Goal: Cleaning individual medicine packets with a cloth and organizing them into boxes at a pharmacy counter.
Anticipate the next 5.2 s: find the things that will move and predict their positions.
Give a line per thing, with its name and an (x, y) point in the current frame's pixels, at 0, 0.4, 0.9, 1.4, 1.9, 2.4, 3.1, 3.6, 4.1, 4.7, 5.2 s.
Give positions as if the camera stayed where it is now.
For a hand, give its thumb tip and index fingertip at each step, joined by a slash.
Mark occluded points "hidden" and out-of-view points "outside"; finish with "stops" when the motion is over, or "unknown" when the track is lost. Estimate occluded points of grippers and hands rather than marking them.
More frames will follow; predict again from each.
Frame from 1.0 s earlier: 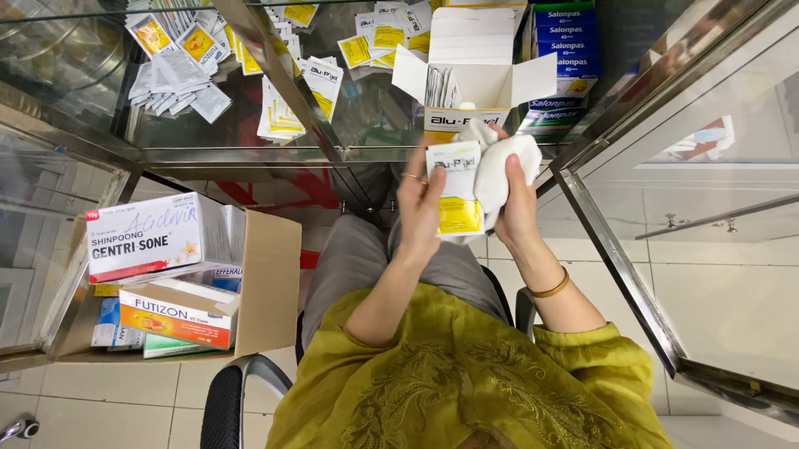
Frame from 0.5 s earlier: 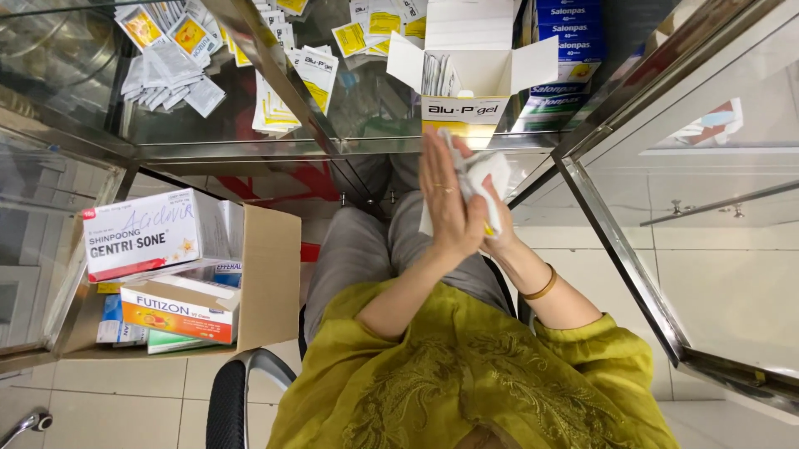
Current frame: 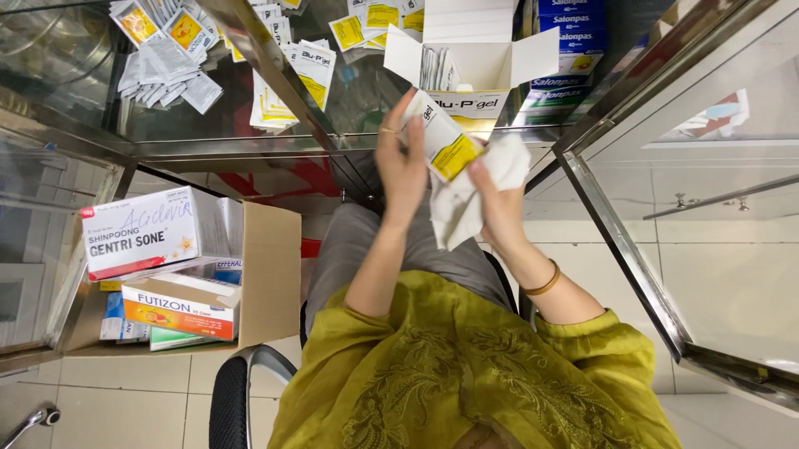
white cloth: (477, 193) (518, 150) (524, 148) (526, 147) (523, 150) (522, 153) (512, 154) (491, 162) (457, 192) (478, 174) (458, 198)
white and yellow Alu-P gel packet: (439, 137) (425, 59) (413, 42) hidden hidden hidden hidden hidden hidden hidden hidden
white and yellow Alu-P gel packet: hidden hidden hidden hidden hidden (350, 85) (362, 72) (382, 110) (436, 170) (444, 172) (451, 173)
pile of Alu-P gel packets: (290, 86) (290, 86) (290, 86) (290, 86) (307, 75) (327, 80) stops
left hand: (418, 120)/(407, 90) (389, 53)/(395, 57) (451, 41)/(437, 55) (334, 73)/(339, 70) (289, 87)/(264, 67) (297, 74)/(277, 63) (381, 93)/(347, 72) (378, 125)/(367, 121) (434, 203)/(444, 159) (465, 190)/(442, 144) (420, 164)/(396, 133)
right hand: (474, 164)/(481, 139) (533, 125)/(537, 105) (538, 123)/(544, 100) (545, 123)/(551, 100) (535, 124)/(536, 101) (534, 125)/(534, 105) (520, 130)/(517, 107) (493, 140)/(493, 117) (444, 199)/(440, 141) (480, 172)/(461, 135) (485, 160)/(447, 141)

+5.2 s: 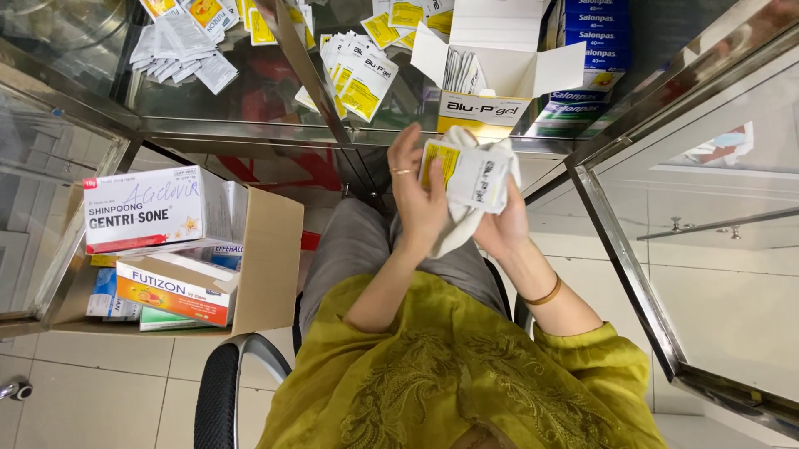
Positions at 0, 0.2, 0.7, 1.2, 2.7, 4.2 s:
white cloth: (472, 200) (493, 178) (482, 189) (522, 166) (568, 144) (519, 150)
white and yellow Alu-P gel packet: (464, 175) (487, 200) (450, 154) (450, 196) hidden hidden
white and yellow Alu-P gel packet: (368, 86) (368, 86) (368, 86) (368, 86) (368, 86) (403, 128)
left hand: (439, 162)/(419, 129) (492, 189)/(472, 142) (464, 152)/(431, 103) (460, 163)/(456, 153) (449, 57)/(441, 67) (386, 121)/(388, 116)
right hand: (504, 163)/(466, 142) (500, 177)/(465, 157) (466, 188)/(463, 160) (475, 179)/(494, 149) (577, 128)/(593, 105) (537, 141)/(534, 123)

